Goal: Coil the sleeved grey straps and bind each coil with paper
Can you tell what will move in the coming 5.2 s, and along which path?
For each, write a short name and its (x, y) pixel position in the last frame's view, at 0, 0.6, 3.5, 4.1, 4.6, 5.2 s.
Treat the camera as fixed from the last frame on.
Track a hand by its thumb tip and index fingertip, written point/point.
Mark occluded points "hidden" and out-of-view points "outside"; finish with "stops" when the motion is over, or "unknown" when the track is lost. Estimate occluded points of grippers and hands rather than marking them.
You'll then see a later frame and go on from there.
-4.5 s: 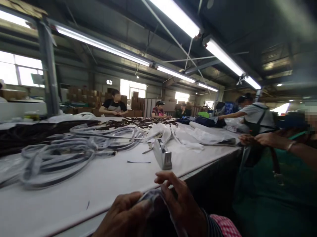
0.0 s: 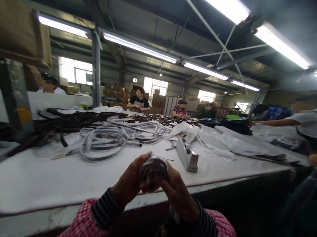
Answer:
sleeved grey strap with metal clasps: (154, 171) (148, 159) hidden (138, 159) (141, 161) (144, 171)
paper binding strip: hidden hidden (159, 150) (147, 164) (144, 159) hidden
left hand: (151, 153)/(150, 173) (152, 160)/(154, 160) unknown
right hand: (158, 181)/(157, 164) (158, 160)/(155, 160) (163, 155)/(164, 160) (144, 157)/(147, 163) (147, 170)/(141, 171) (146, 173)/(145, 174)

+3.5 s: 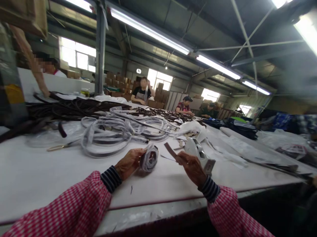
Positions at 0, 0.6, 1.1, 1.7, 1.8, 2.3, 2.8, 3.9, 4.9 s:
sleeved grey strap with metal clasps: hidden (150, 160) (154, 164) (156, 174) (154, 175) (150, 174) (150, 173) (154, 169) (156, 169)
paper binding strip: (171, 151) (161, 168) (157, 162) hidden hidden hidden (153, 175) hidden (155, 173)
right hand: (176, 157)/(177, 162) (158, 160)/(160, 166) (160, 175)/(154, 176) (157, 177)/(156, 179) (156, 176)/(158, 174) (154, 177)/(155, 173) (156, 172)/(154, 174) (156, 179)/(152, 177) (186, 181)/(182, 167)

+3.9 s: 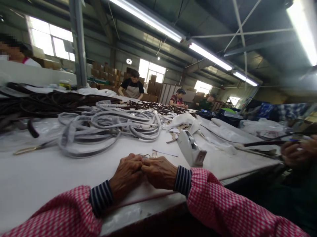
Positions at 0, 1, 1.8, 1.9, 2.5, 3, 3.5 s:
sleeved grey strap with metal clasps: (145, 165) (147, 165) (154, 160) (154, 159) (150, 157) (148, 158) (146, 163)
paper binding strip: hidden (146, 169) (156, 162) (155, 159) (153, 156) (151, 156) (149, 155)
left hand: (146, 171)/(145, 176) (146, 171)/(144, 173) (155, 164)/(154, 166) (154, 163)/(154, 166) (152, 158)/(151, 162) (153, 158)/(151, 162) (149, 153)/(148, 162)
right hand: (147, 175)/(143, 173) (177, 175)/(173, 161) (205, 148)/(207, 150) (207, 151)/(209, 154) (199, 167)/(204, 172) (154, 155)/(160, 162) (153, 151)/(153, 164)

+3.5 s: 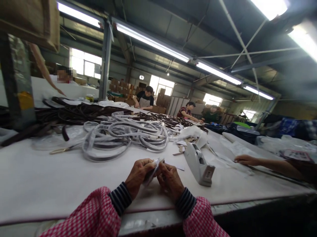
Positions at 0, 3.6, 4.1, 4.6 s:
sleeved grey strap with metal clasps: hidden (160, 204) (157, 185) outside
left hand: (157, 162)/(155, 171) (156, 204)/(150, 204) (146, 177)/(147, 183) outside

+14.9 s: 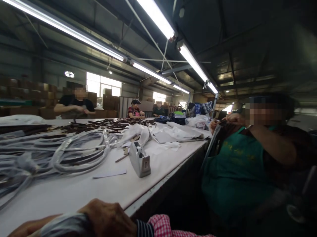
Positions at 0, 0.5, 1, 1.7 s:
sleeved grey strap with metal clasps: (64, 226) (85, 188) (72, 215) (78, 216)
right hand: outside (86, 198)/(96, 185) (87, 211)/(82, 209) (97, 203)/(86, 202)

